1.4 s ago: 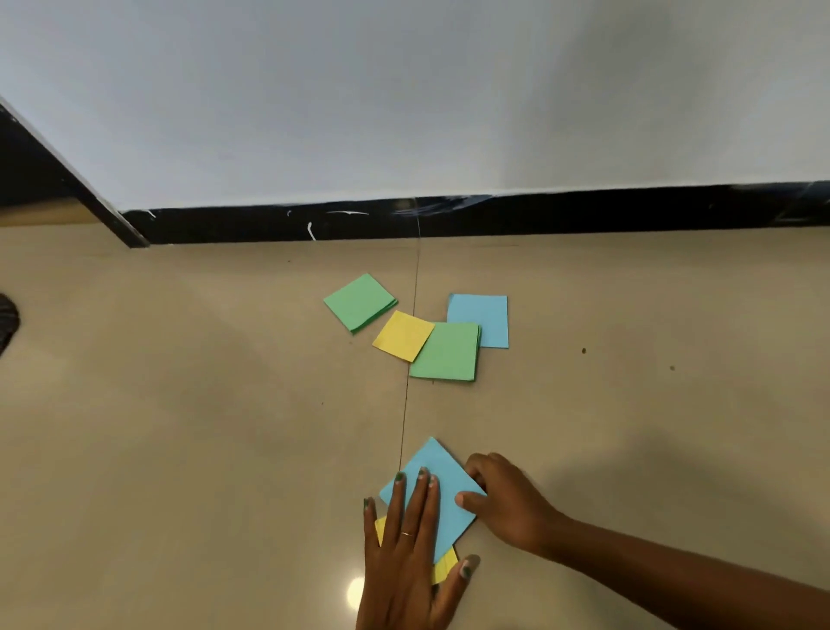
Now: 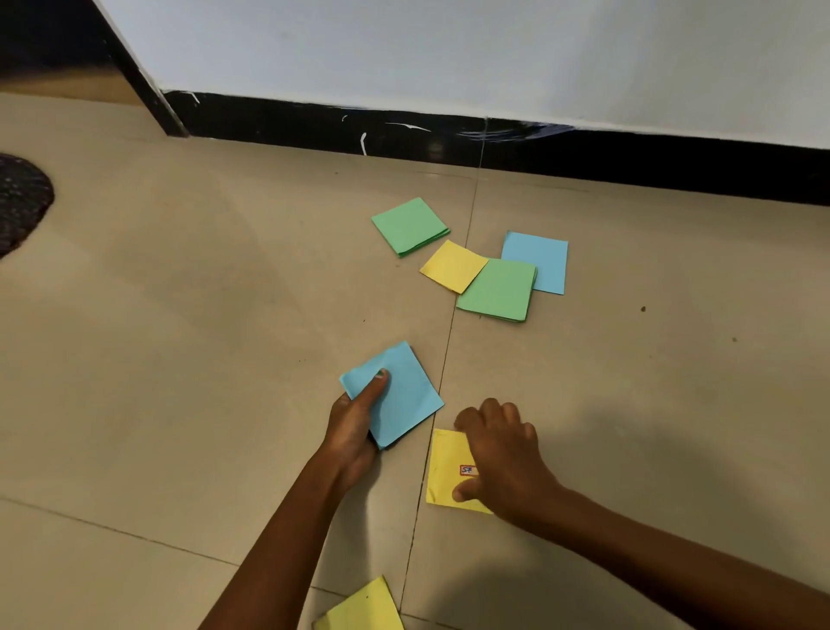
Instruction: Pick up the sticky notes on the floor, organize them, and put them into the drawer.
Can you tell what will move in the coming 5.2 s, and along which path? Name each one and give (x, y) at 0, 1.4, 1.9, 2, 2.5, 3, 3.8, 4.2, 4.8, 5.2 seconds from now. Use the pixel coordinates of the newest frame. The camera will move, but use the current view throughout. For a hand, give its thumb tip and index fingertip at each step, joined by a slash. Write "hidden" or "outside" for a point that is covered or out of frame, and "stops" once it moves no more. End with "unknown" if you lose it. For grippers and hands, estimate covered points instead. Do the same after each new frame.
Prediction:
blue sticky note pad: (394, 394) (364, 417) (362, 416) (362, 410) (457, 417) (452, 415) (454, 432) (454, 434) (454, 433) hidden
yellow sticky note pad with label: (458, 472) (366, 395) (365, 393) (373, 392) (452, 371) (448, 370) hidden hidden hidden hidden
yellow sticky note pad: (363, 612) (318, 620) (391, 577) (399, 478) (473, 402) (467, 400) (429, 415) (431, 416) (432, 416) hidden
green sticky note pad: (499, 290) (499, 290) (499, 290) (499, 290) (499, 290) (500, 283) (458, 381) (464, 382) (464, 381) (450, 434)
blue sticky note pad: (537, 261) (537, 261) (537, 261) (537, 261) (537, 261) (537, 261) (537, 261) (536, 258) (524, 252) (460, 381)
left hand: (390, 376)/(391, 376) (356, 386)/(359, 382) (354, 384)/(356, 380) (363, 384)/(370, 382) (458, 382)/(457, 379) (451, 380)/(450, 376) (451, 382)/(450, 373) (452, 382)/(450, 374) (452, 380)/(450, 373) (452, 374)/(453, 378)
right hand: (445, 480)/(452, 417) (337, 600)/(352, 617) (377, 537)/(368, 498) (383, 464)/(380, 437) (465, 386)/(479, 336) (545, 339)/(533, 329) (489, 388)/(478, 382) (542, 285)/(530, 268) (555, 299)/(548, 291) (471, 411)/(482, 417)

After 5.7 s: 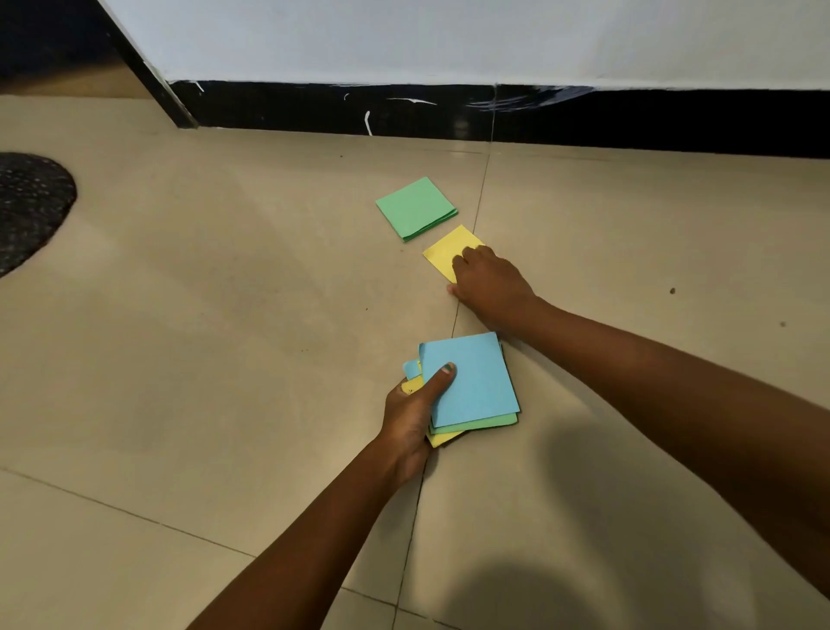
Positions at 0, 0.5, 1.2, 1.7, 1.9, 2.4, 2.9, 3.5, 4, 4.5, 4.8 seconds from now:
green sticky note pad: (477, 423) (477, 422) (484, 425) (484, 430) (487, 429) (486, 426) (468, 422) (782, 508) hidden hidden hidden
blue sticky note pad: (468, 379) (467, 380) (486, 381) (483, 385) (484, 381) (484, 379) (456, 411) (728, 233) hidden hidden hidden
small yellow sticky note: (454, 252) (447, 316) (466, 379) (464, 381) (464, 379) (463, 378) (435, 357) (590, 345) hidden hidden hidden
folded green sticky note pad: (416, 208) (416, 208) (416, 208) (415, 204) (417, 203) (411, 241) (468, 359) (574, 222) hidden hidden hidden
left hand: (458, 373)/(453, 369) (436, 349)/(451, 367) (455, 368)/(453, 369) (452, 371)/(452, 369) (451, 369)/(452, 369) (451, 366)/(451, 368) (447, 367)/(451, 363) (582, 240)/(604, 255) unknown
right hand: (452, 278)/(462, 263) (486, 319)/(468, 307) (436, 252)/(435, 245) (391, 236)/(417, 212) (418, 226)/(418, 216) (458, 236)/(441, 216) (505, 396)/(484, 381) (629, 331)/(609, 280) unknown

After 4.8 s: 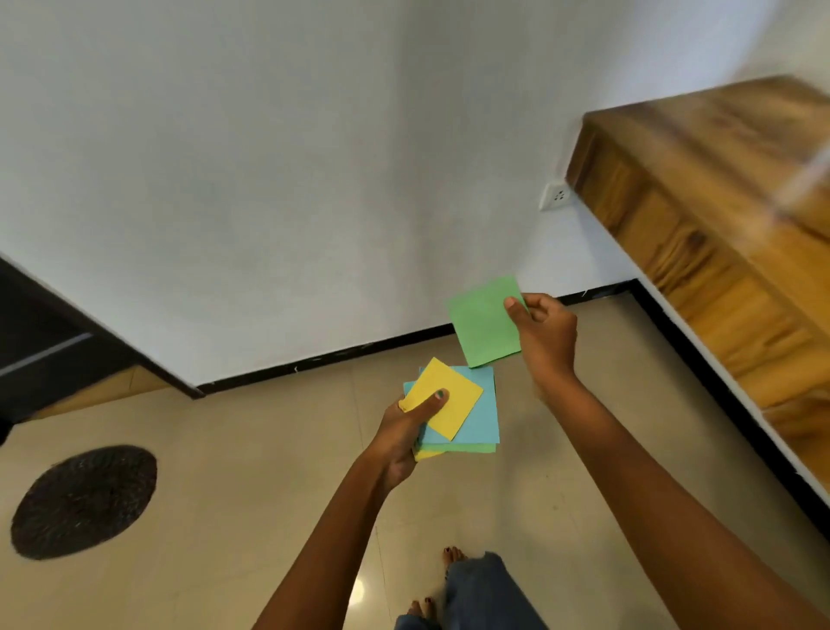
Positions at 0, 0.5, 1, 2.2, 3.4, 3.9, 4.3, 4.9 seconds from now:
green sticky note pad: (464, 448) (550, 316) (656, 228) (694, 153) stops
blue sticky note pad: (471, 412) (582, 275) (738, 127) hidden hidden hidden hidden hidden
small yellow sticky note: (444, 397) (516, 268) hidden hidden hidden hidden hidden hidden
folded green sticky note pad: (489, 321) (553, 268) (665, 192) (718, 155) stops
wooden desk drawer: (713, 305) (713, 305) (713, 305) (713, 305) (641, 307) (628, 276) (603, 294) (603, 315)
left hand: (445, 398)/(446, 395) (534, 262)/(539, 271) (643, 165)/(665, 180) (665, 176)/(679, 163) (641, 184)/(657, 173) (593, 213)/(624, 200) (568, 219)/(595, 211) (584, 200)/(611, 191)
right hand: (510, 299)/(513, 300) (572, 264)/(578, 248) (676, 191)/(700, 184) (675, 198)/(664, 191) (608, 280)/(609, 276) (616, 196)/(629, 195) (572, 206)/(589, 219) (610, 185)/(611, 184)

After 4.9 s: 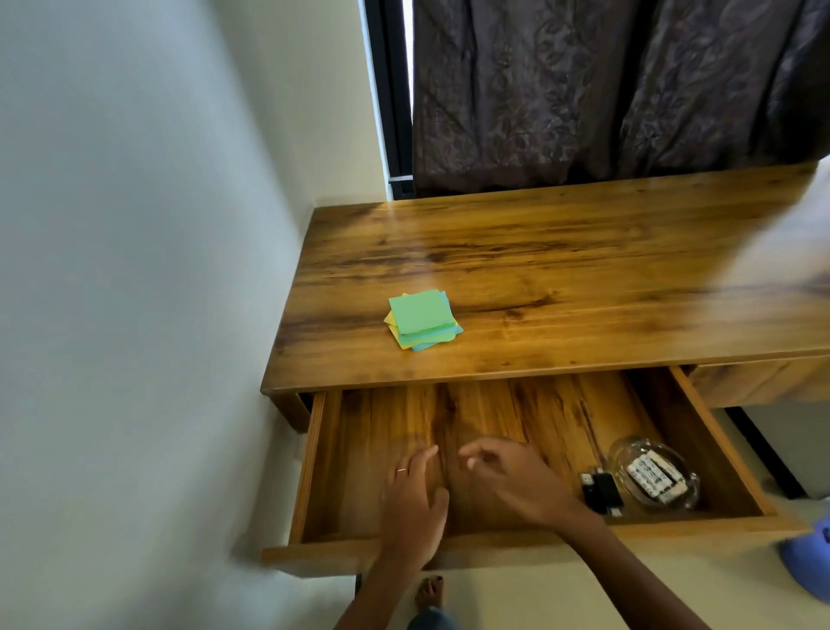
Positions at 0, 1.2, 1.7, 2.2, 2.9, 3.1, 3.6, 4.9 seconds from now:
small yellow sticky note: hidden hidden hidden hidden (401, 306) (395, 304) (394, 304) (442, 299)
folded green sticky note pad: (421, 313) (419, 311) (418, 312) (419, 314) (355, 335) (358, 340) stops
left hand: (441, 483)/(440, 441) (384, 350)/(387, 328) (391, 350)/(394, 331) (387, 346)/(388, 325) (344, 328)/(357, 322) (352, 335)/(353, 332) stops
right hand: (466, 457)/(452, 448) (418, 323)/(457, 306) (421, 324)/(456, 309) (416, 330)/(461, 315) (362, 339)/(372, 337) (399, 314)/(412, 307) (394, 328)/(432, 288) (434, 312)/(473, 302)

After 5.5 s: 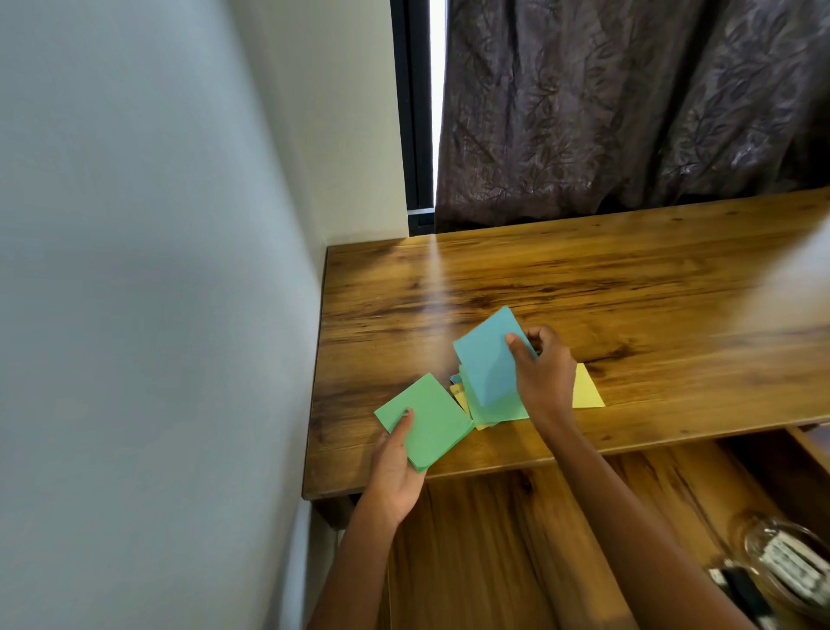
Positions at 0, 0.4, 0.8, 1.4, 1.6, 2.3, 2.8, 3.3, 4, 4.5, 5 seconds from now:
yellow sticky note pad with label: hidden hidden hidden hidden hidden (498, 372) (498, 372) (498, 372) (494, 368) (579, 376) (580, 377)
yellow sticky note pad: hidden hidden hidden hidden (476, 402) (476, 402) (487, 389) (563, 385) (562, 395) stops
green sticky note pad: (495, 407) (495, 407) (490, 387) (487, 382) (493, 373) (430, 424) stops
blue sticky note pad: (492, 353) (423, 420) (431, 424) (432, 423) (432, 422) hidden hidden hidden hidden hidden hidden
folded green sticky note pad: (424, 421) (379, 412) (398, 400) (396, 400) (397, 399) hidden hidden hidden hidden hidden hidden
left hand: (415, 415)/(415, 406) (397, 404)/(417, 399) (416, 411)/(419, 411) stops
right hand: (514, 329)/(520, 333) (444, 391)/(445, 368) (485, 389)/(511, 361) (494, 389)/(521, 362) (507, 360)/(514, 362) (449, 396)/(462, 384) (488, 388)/(504, 370) (569, 391)/(603, 362) (507, 364)/(522, 355) (591, 393)/(618, 374) (474, 404)/(527, 365)

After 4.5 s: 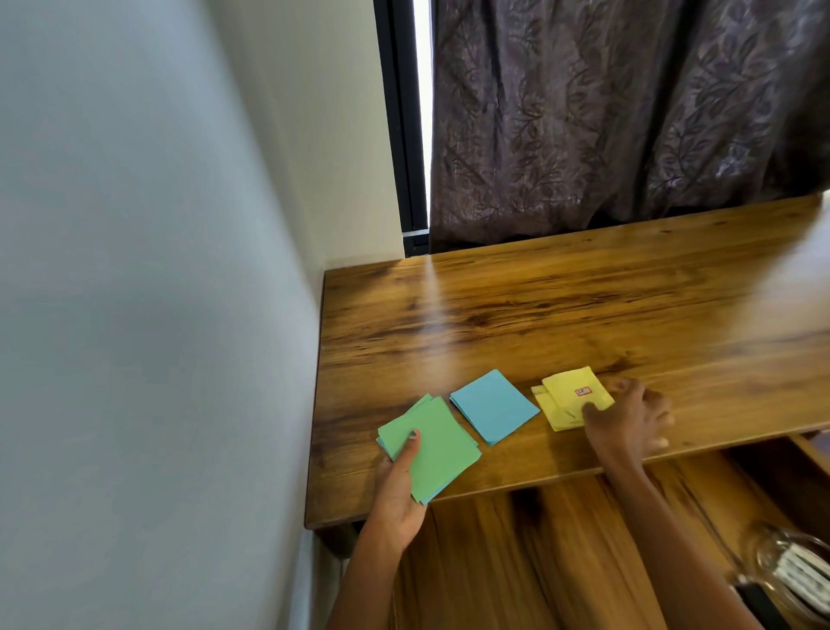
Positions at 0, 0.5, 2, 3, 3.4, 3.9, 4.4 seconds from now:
blue sticky note pad: (494, 405) (484, 411) (446, 433) (484, 530) outside outside outside
green sticky note pad: (432, 448) (431, 447) (445, 402) (471, 468) hidden hidden hidden
left hand: (421, 439)/(419, 436) (421, 438)/(422, 433) (420, 409)/(427, 405) (470, 496)/(457, 476) (455, 603)/(460, 586) (446, 610)/(455, 589) (456, 591)/(470, 584)
right hand: (591, 408)/(617, 389) (475, 424)/(526, 383) (439, 425)/(458, 395) (485, 507)/(482, 474) outside/(494, 599) outside/(498, 604) outside/(479, 595)

